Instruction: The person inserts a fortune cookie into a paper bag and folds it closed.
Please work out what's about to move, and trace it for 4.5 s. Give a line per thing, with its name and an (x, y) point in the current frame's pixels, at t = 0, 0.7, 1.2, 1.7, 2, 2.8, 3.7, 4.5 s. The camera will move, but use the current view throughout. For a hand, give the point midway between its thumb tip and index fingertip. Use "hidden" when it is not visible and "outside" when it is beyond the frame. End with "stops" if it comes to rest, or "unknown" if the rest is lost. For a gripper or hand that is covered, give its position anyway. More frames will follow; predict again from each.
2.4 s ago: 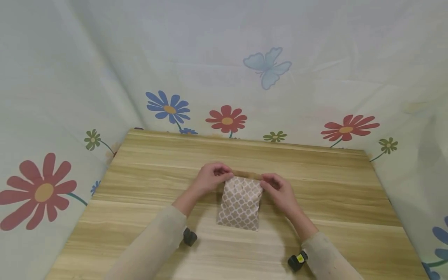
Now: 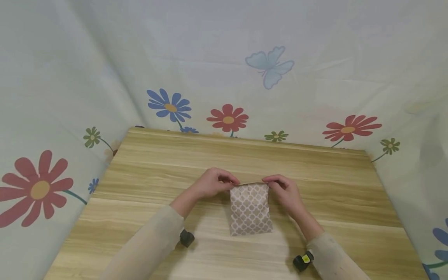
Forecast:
brown and white patterned paper bag: (250, 209) (248, 210) (247, 211) (247, 210) (246, 210) (243, 206) stops
right hand: (261, 179) (248, 183) (246, 186) (245, 185) (244, 184) (248, 181) (252, 184) (256, 185)

